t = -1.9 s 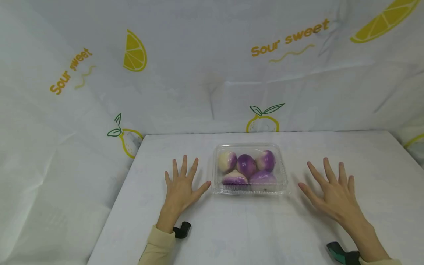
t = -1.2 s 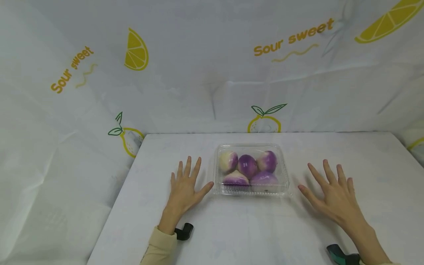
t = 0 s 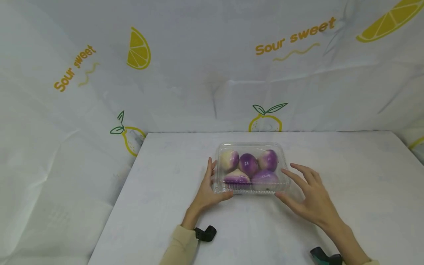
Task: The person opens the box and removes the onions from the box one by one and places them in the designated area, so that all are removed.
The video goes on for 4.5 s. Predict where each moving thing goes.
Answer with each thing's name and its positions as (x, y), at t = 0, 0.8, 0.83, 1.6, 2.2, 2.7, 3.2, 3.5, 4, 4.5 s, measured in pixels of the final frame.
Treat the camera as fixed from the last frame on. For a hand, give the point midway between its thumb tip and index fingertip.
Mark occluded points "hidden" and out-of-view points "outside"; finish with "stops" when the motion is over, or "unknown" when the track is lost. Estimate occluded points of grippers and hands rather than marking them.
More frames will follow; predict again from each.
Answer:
right hand: (287, 185) (280, 188) (281, 188) (286, 188) (285, 190) (278, 189) (265, 188) (258, 185) (250, 183) (248, 184)

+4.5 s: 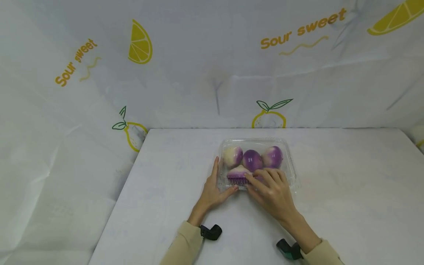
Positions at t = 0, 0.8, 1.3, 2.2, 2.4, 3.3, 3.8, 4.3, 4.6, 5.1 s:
clear plastic clamshell box: (256, 165) (256, 165) (256, 165) (260, 163) (261, 162) (260, 162) (259, 160) (257, 155) (257, 151) (257, 150)
right hand: (252, 182) (249, 180) (248, 180) (253, 167) (255, 164) (253, 164) (262, 152) (285, 128) (294, 119) (296, 121)

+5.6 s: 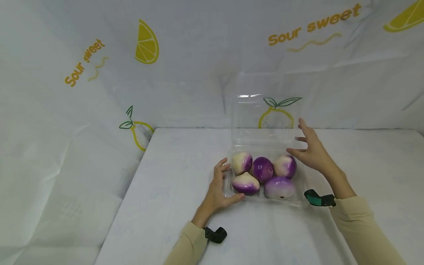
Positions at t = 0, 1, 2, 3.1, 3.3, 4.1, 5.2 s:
pale lavender onion: (279, 188) (279, 188) (279, 188) (279, 188) (279, 193) (279, 192) (299, 181)
right hand: (301, 134) (302, 151) (294, 169) (284, 195) (284, 194) (284, 193) (308, 181)

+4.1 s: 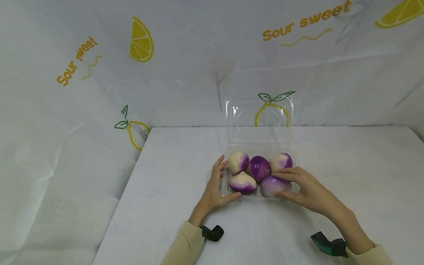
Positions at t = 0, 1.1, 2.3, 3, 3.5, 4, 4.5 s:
pale lavender onion: (276, 185) (295, 173) (323, 171) (322, 171) (321, 170) (327, 163) (328, 162)
right hand: (280, 188) (304, 175) (332, 169) (327, 173) (325, 173) (334, 164) (336, 162)

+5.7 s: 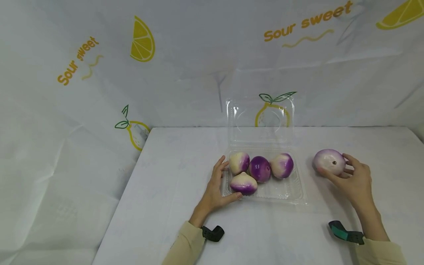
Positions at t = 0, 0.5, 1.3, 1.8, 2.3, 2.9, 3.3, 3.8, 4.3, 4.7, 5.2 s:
purple and cream onion: (282, 166) (282, 166) (282, 166) (282, 166) (282, 166) (282, 166) (282, 167) (281, 167) (281, 166) (286, 162) (296, 160)
right hand: (339, 164) (339, 165) (339, 164) (339, 160) (316, 160) (292, 167) (287, 169) (287, 169) (287, 168) (292, 164) (300, 161)

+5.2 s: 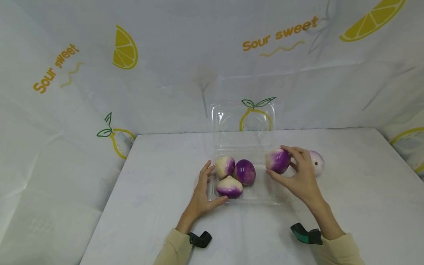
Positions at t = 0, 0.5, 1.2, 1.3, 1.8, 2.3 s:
purple and cream onion: (278, 161) (296, 158) (330, 155) (333, 156) (343, 163) (341, 168)
right hand: (281, 162) (298, 157) (333, 152) (335, 153) (347, 158) (344, 164)

